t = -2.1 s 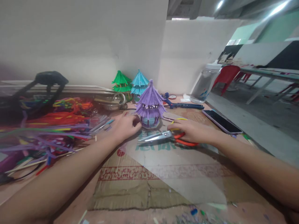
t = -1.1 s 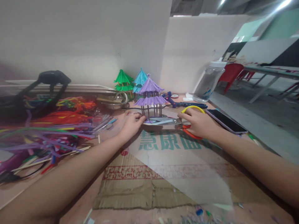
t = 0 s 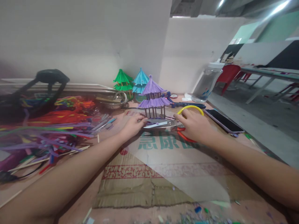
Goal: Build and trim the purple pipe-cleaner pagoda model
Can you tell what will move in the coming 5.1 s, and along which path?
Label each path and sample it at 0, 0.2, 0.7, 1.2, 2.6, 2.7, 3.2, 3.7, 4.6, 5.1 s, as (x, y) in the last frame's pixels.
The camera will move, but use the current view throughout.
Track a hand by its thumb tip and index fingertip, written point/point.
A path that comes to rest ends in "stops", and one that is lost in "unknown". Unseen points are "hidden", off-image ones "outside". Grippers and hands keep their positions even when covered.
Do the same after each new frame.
purple pipe-cleaner pagoda: (153, 101) (152, 101) (155, 102) (159, 106) (160, 108) (160, 108) (158, 108) (157, 108) (157, 107) (159, 107)
large scissors with yellow and orange handles: (175, 124) (175, 124) (176, 126) (183, 131) (187, 130) stops
left hand: (146, 120)/(146, 125) (147, 119)/(146, 126) (147, 118)/(146, 124) (150, 123)/(150, 126) (156, 131)/(155, 131) (154, 131)/(154, 130) (153, 129)/(152, 127) (153, 130)/(150, 130) (152, 129)/(152, 127) (154, 129)/(155, 129)
right hand: (177, 125)/(175, 117) (177, 126)/(175, 118) (178, 128)/(175, 119) (187, 131)/(180, 126) (160, 129)/(157, 128) stops

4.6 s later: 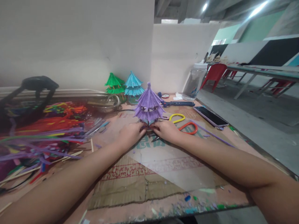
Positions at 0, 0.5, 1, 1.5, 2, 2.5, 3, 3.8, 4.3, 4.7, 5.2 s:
purple pipe-cleaner pagoda: (149, 108) (150, 107) (150, 108) (149, 108) (150, 107) (149, 107) (150, 108) (149, 108) (142, 105) (138, 105) (143, 105)
large scissors with yellow and orange handles: (177, 126) (177, 126) (177, 126) (177, 126) (177, 126) (177, 126) (170, 127) (171, 127) (175, 127) (178, 120) (180, 117)
left hand: (145, 129)/(145, 127) (147, 129)/(148, 128) (145, 128)/(146, 128) (145, 128)/(145, 130) (146, 128)/(146, 129) (145, 127)/(146, 128) (134, 119)/(136, 121) (143, 123)/(142, 122) (142, 122)/(136, 123) (142, 121)/(137, 123) (140, 120)/(133, 115)

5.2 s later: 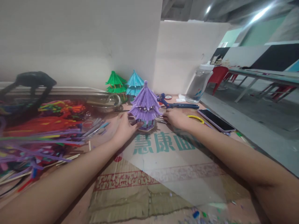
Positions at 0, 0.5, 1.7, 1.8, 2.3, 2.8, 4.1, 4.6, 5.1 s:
small metal thread snips: (163, 116) (175, 106) (176, 110) (175, 111) (172, 114) (166, 118) stops
right hand: (163, 117)/(165, 119) (177, 112)/(171, 110) (171, 117)/(169, 120) (170, 118)/(168, 120) (168, 122)/(165, 120) (166, 125)/(164, 124) (164, 124)/(159, 131) stops

